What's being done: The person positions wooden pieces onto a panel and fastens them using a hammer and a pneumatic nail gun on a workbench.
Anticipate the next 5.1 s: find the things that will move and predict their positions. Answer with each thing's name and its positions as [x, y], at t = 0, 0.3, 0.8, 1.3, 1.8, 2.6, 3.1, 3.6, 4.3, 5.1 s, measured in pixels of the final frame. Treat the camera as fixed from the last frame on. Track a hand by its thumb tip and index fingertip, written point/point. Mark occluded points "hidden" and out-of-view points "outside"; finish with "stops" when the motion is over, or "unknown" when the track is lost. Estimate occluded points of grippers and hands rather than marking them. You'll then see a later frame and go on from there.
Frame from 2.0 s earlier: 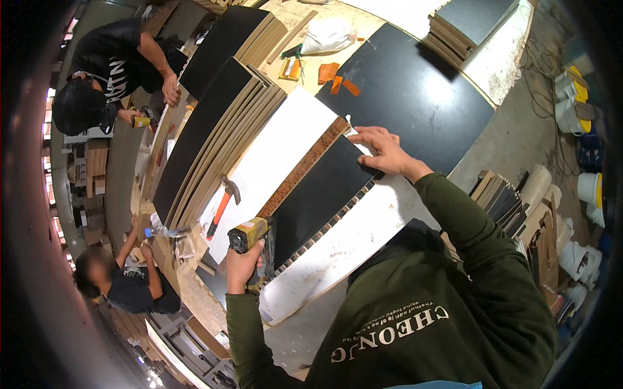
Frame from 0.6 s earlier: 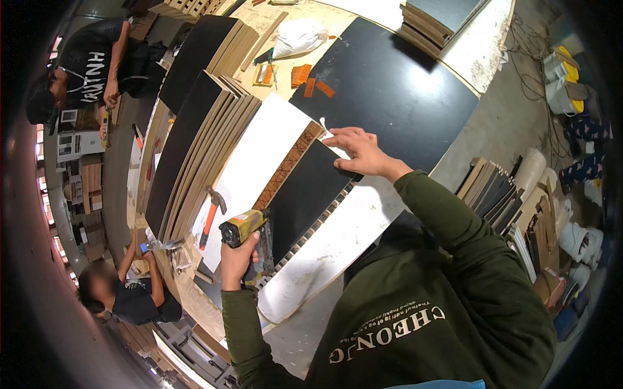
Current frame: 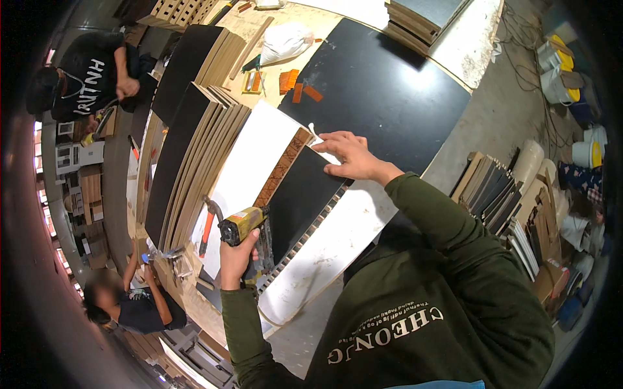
yellow pneumatic nail gun: [247, 228] [247, 226] [253, 216] [256, 206] [260, 198] [267, 183] [272, 174] [271, 177] [387, 224] [509, 291]
left hand: [257, 231]/[254, 230] [258, 229]/[255, 226] [263, 220]/[260, 220] [267, 211]/[264, 211] [271, 205]/[266, 203] [280, 188]/[274, 189] [283, 179]/[277, 182] [284, 182]/[278, 180] [337, 260]/[327, 227] [450, 292]/[466, 282]

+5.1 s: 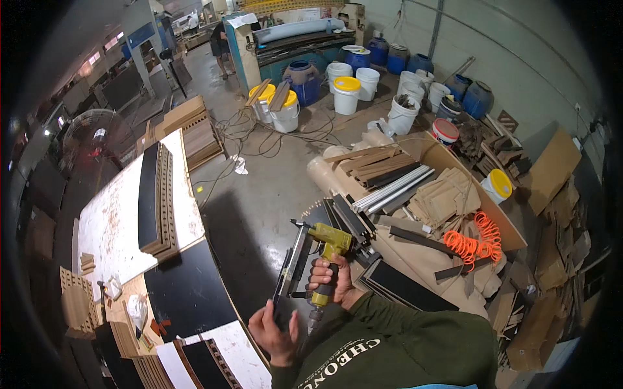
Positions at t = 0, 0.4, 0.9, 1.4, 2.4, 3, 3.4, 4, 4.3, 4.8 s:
yellow pneumatic nail gun: [321, 253] [303, 230] [295, 229] [242, 212] [307, 222] [288, 214] [292, 215] [293, 216] [289, 218] [280, 222]
copper-colored strip of nails: [160, 329] [160, 329] [160, 329] [160, 329] [189, 280] [219, 237] [258, 216] hidden hidden hidden
left hand: [293, 314]/[268, 304] [249, 276]/[254, 265] [176, 339]/[172, 338] [179, 295]/[171, 290] [170, 334]/[171, 336] [221, 252]/[221, 250] [259, 226]/[256, 224] [266, 231]/[258, 218] [277, 240]/[248, 214] [234, 296]/[241, 284]
right hand: [333, 255]/[328, 266] [321, 228]/[313, 239] [295, 229]/[298, 234] [251, 223]/[254, 234] [310, 220]/[306, 221] [310, 216]/[290, 227] [316, 215]/[291, 225] [312, 220]/[287, 229] [310, 221]/[286, 230] [297, 220]/[283, 230]

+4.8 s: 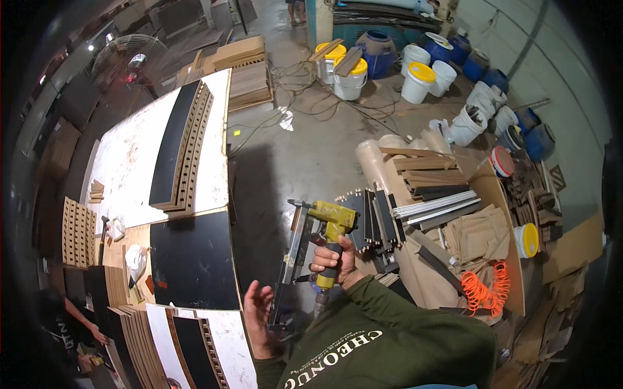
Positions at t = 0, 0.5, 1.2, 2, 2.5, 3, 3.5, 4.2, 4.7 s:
yellow pneumatic nail gun: [323, 231] [308, 238] [302, 236] [313, 234] [265, 279] outside outside outside outside
left hand: [246, 302]/[256, 282] [286, 264]/[254, 234] [283, 253]/[259, 229] [220, 292]/[247, 267] [241, 313]/[223, 309] outside outside outside outside
right hand: [343, 235]/[323, 243] [323, 253]/[303, 259] [319, 254]/[297, 258] [330, 240]/[322, 251] [282, 288]/[277, 297] outside [224, 388]/[197, 368] [194, 309]/[184, 301] [196, 309]/[192, 305]

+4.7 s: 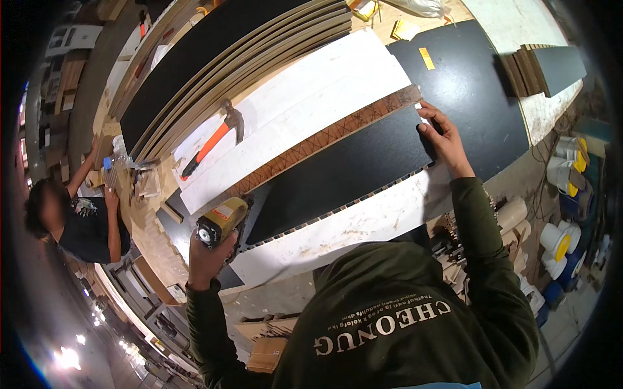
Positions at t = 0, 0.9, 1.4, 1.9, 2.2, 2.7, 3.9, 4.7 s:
yellow pneumatic nail gun: [224, 220] [244, 201] [243, 199] [251, 192] [252, 189] [256, 188] [250, 189] [264, 205]
left hand: [233, 235]/[223, 224] [254, 213]/[245, 205] [251, 212]/[243, 205] [260, 206]/[253, 201] [261, 202]/[253, 200] [264, 202]/[255, 197] [257, 202]/[254, 195] [261, 214]/[254, 195]

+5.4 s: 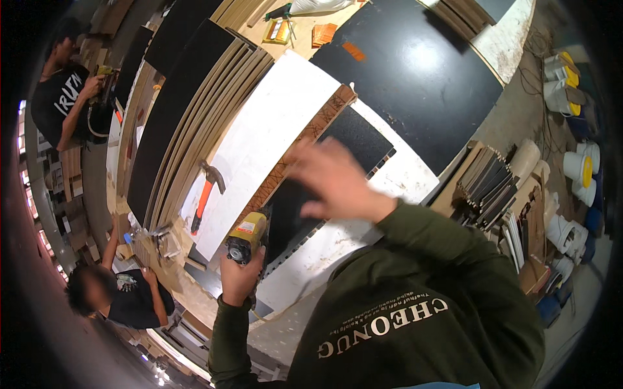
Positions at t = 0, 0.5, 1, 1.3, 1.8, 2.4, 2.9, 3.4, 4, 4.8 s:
yellow pneumatic nail gun: [249, 237] [242, 237] [240, 231] [259, 236] [258, 238] [247, 230] [261, 241] [151, 307] [207, 342] [241, 295]
left hand: [263, 250]/[258, 249] [255, 246]/[251, 243] [252, 245]/[249, 245] [255, 253]/[248, 236] [252, 257]/[248, 234] [252, 244]/[247, 242] [253, 253]/[250, 235] [162, 311]/[162, 294] [215, 338]/[208, 321] [250, 289]/[235, 295]
right hand: [314, 203]/[298, 164] [306, 239]/[282, 194] [306, 238]/[281, 192] unknown

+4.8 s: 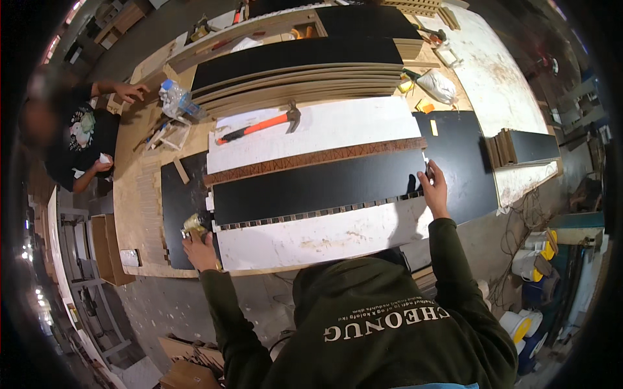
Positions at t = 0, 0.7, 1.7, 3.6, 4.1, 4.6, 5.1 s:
left hand: [208, 235]/[189, 229] [222, 214]/[211, 206] [206, 208]/[205, 213] [225, 216]/[222, 215] [236, 228]/[226, 221] stops
right hand: [420, 175]/[432, 162] [417, 177]/[425, 161] [413, 189]/[427, 167] [436, 172]/[433, 157] [453, 179]/[469, 174] [444, 166]/[455, 168] [440, 159]/[444, 158]

